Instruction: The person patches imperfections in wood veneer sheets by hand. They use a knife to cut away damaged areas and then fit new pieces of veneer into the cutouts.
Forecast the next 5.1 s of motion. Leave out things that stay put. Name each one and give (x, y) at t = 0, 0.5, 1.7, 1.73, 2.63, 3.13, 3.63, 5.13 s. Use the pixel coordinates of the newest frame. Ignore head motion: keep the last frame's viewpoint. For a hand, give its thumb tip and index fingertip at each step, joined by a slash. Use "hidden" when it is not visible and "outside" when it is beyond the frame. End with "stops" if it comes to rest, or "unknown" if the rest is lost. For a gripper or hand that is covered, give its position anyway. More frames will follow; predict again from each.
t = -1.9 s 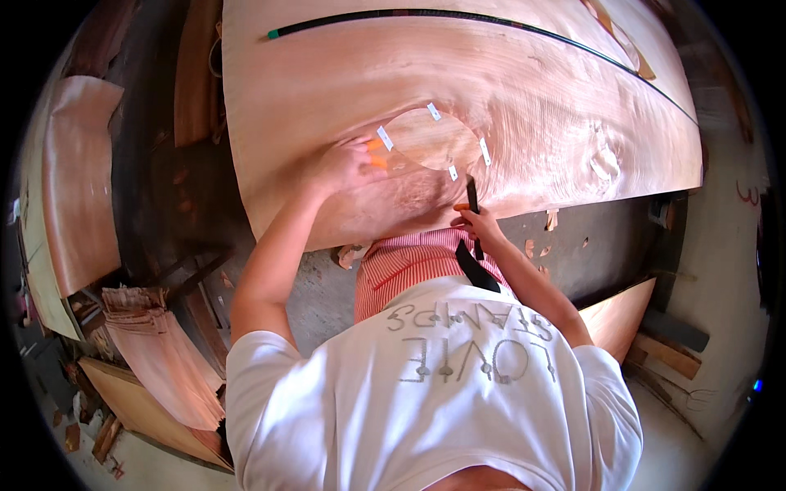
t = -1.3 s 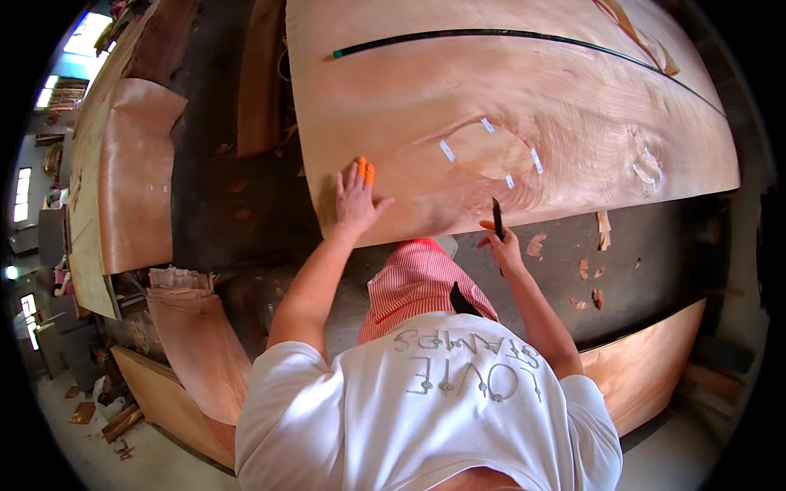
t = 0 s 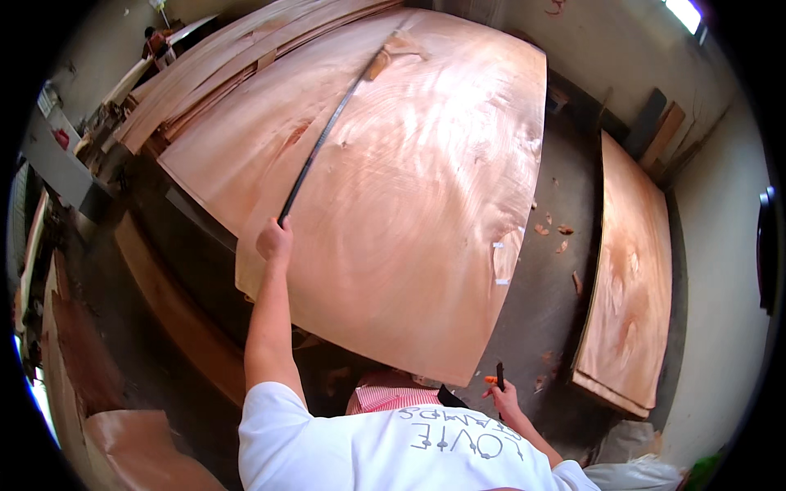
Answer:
black utility knife: (500, 378) (435, 392) (411, 267) (427, 277) (389, 345) (470, 361) (595, 419) (678, 407)
long black rod with green end: (334, 120) (319, 171) (365, 114) (369, 106) (372, 379) (442, 404) (571, 450) (669, 425)
large veneer sheet with taped oval patch: (411, 190) (411, 190) (439, 206) (442, 204) (485, 203) (471, 212) (565, 256) (634, 305)
curled veneer offcut with cutouts: (391, 54) (306, 72) (336, 62) stops
left hand: (288, 220)/(279, 228) (276, 298)/(277, 309) (314, 373)/(315, 376) (319, 372)/(318, 376) (358, 400)/(364, 384) (361, 367)/(362, 364) (485, 383)/(478, 385) (595, 370)/(595, 369)
right hand: (491, 386)/(486, 381) (432, 398)/(428, 388) (398, 269)/(393, 269) (417, 276)/(413, 277) (375, 345)/(385, 342) (450, 362)/(451, 368) (586, 414)/(582, 419) (674, 406)/(673, 407)

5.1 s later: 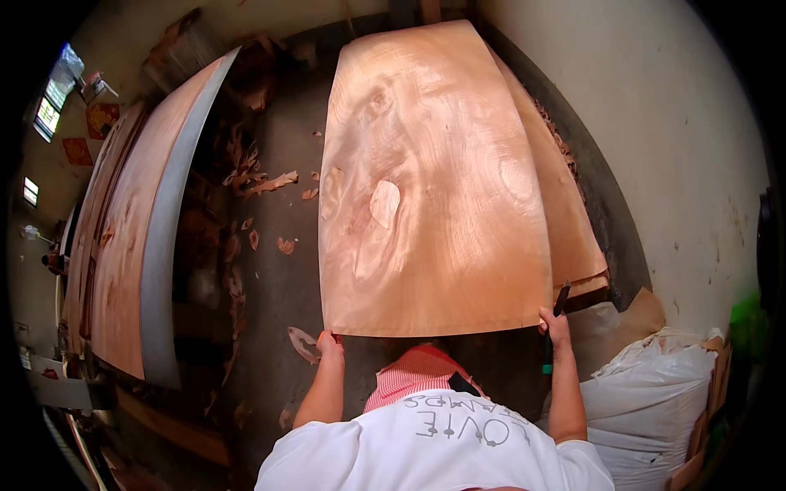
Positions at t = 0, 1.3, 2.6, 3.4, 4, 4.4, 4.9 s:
black utility knife: (560, 303) (586, 276) (564, 278) (568, 288) (564, 321) (559, 349) (549, 390)
long black rod with green end: (548, 352) (583, 305) (565, 303) (564, 309) (612, 311) (615, 261) (520, 220)
large veneer sheet with taped oval patch: (432, 184) (474, 205) (479, 269) (485, 271) (497, 231) (498, 188) (178, 208)
left hand: (329, 327)/(329, 326) (436, 318)/(427, 321) (420, 321)/(421, 322) (446, 314)/(439, 312) (483, 311)/(471, 305) (489, 310)/(482, 301) (410, 377)/(398, 374)
right hand: (542, 309)/(545, 311) (575, 278)/(577, 279) (558, 282)/(567, 276) (557, 290)/(569, 287) (613, 359)/(617, 362) (622, 374)/(624, 378) (542, 371)/(545, 374)

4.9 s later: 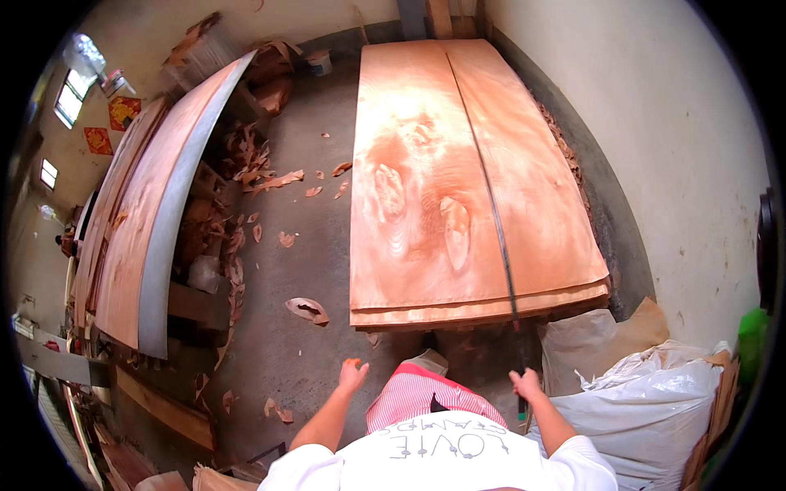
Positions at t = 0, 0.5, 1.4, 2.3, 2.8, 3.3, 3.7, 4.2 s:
black utility knife: (521, 399) (467, 360) (244, 237) (182, 239) (174, 242) (168, 241) (172, 242) (155, 278)
long black rod with green end: (494, 209) (410, 206) (185, 179) (151, 208) (143, 210) (145, 201) (156, 207) (148, 232)
large veneer sheet with jagged hole: (141, 203) (141, 203) (141, 203) (117, 274) (116, 275) (131, 260) (146, 264) (198, 254)
left hand: (369, 366)/(359, 362) (325, 369)/(321, 367) (234, 347)/(234, 350) (146, 334)/(140, 341) (127, 337)/(132, 340) (147, 350)/(153, 350) (167, 356)/(172, 364) (153, 292)/(160, 296)
right hand: (513, 376)/(518, 380) (455, 369)/(462, 369) (239, 246)/(247, 252) (183, 244)/(185, 251) (175, 249)/(178, 252) (168, 249)/(171, 252) (170, 249)/(173, 253) (153, 279)/(155, 281)

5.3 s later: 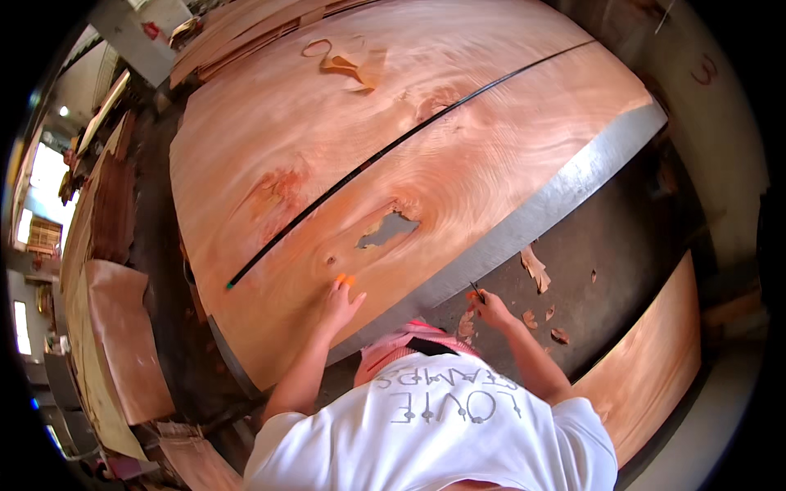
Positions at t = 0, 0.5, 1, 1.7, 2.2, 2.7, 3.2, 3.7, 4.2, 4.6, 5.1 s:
black utility knife: (478, 293) (525, 226) (535, 203) (574, 172) (590, 188) (544, 184) (515, 196) (485, 177) (501, 225) (494, 280) (435, 346)
large veneer sheet with jagged hole: (381, 153) (381, 153) (431, 96) (462, 107) (459, 140) (357, 173) stops
left hand: (366, 295)/(353, 279) (440, 275)/(441, 277) (430, 237)/(442, 240) (409, 257)/(411, 258) (441, 280)/(448, 288) (433, 288)/(404, 285) (386, 277)/(363, 274) (379, 275)/(352, 273) (395, 307)/(362, 307) (470, 344)/(441, 339) (453, 434)/(436, 439)
right hand: (476, 299)/(472, 300) (527, 241)/(531, 226) (539, 204)/(539, 202) (568, 169)/(565, 176) (581, 188)/(580, 195) (539, 184)/(536, 195) (506, 198)/(505, 211) (479, 182)/(478, 193) (493, 231)/(493, 240) (498, 291)/(496, 290) (507, 322)/(511, 325)

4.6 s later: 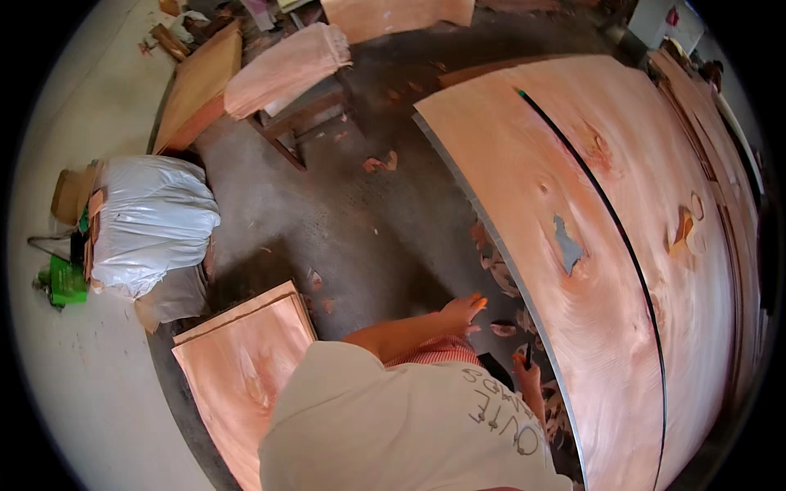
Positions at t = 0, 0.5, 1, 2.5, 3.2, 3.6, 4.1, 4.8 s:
black utility knife: (528, 356) (474, 293) (411, 226) (330, 65) (332, 91) (350, 120) (386, 225) (485, 280)
small rectangular veneer piece: (285, 68) (285, 68) (285, 68) (285, 68) (255, 26) (283, 2) (398, 46) (575, 132)
left hand: (476, 329)/(483, 299) (354, 310)/(347, 292) (311, 248)/(307, 235) (273, 76)/(274, 68) (227, 40)/(227, 39) (251, 24)/(254, 21) (350, 7)/(360, 4) (528, 56)/(539, 58)
right hand: (517, 360)/(516, 358) (476, 371)/(471, 376) (403, 228)/(402, 235) (326, 62)/(325, 64) (331, 86)/(327, 89) (344, 116)/(341, 119) (386, 217)/(386, 212) (489, 271)/(492, 264)

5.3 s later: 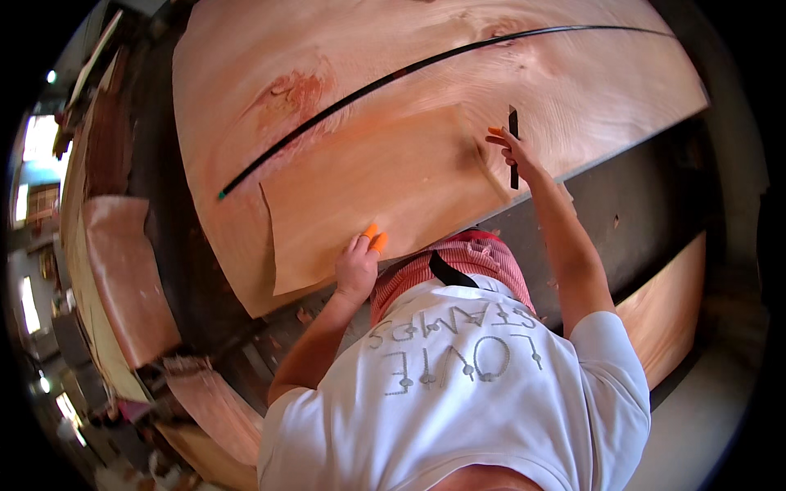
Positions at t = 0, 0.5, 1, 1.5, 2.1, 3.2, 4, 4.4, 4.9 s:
black utility knife: (513, 142) (491, 128) (524, 155) (486, 148) (354, 194) (495, 136) (377, 151) (415, 130) (506, 174)
small rectangular veneer piece: (381, 196) (390, 213) (406, 230) (396, 208) (397, 207) (414, 198) (389, 211) (399, 203) (401, 201)
left hand: (376, 250)/(380, 241) (387, 227)/(372, 212) (343, 208)/(340, 207) (342, 192)/(325, 183) (337, 201)/(326, 189) (348, 195)/(323, 190) (351, 191)/(323, 185) (379, 177)/(369, 161) (380, 182)/(369, 164)
right hand: (502, 131)/(491, 133) (474, 134)/(478, 130) (505, 158)/(505, 153) (489, 159)/(478, 142) (376, 206)/(377, 201) (515, 116)/(493, 133) (400, 137)/(379, 147) (435, 125)/(432, 122) (516, 189)/(517, 185)

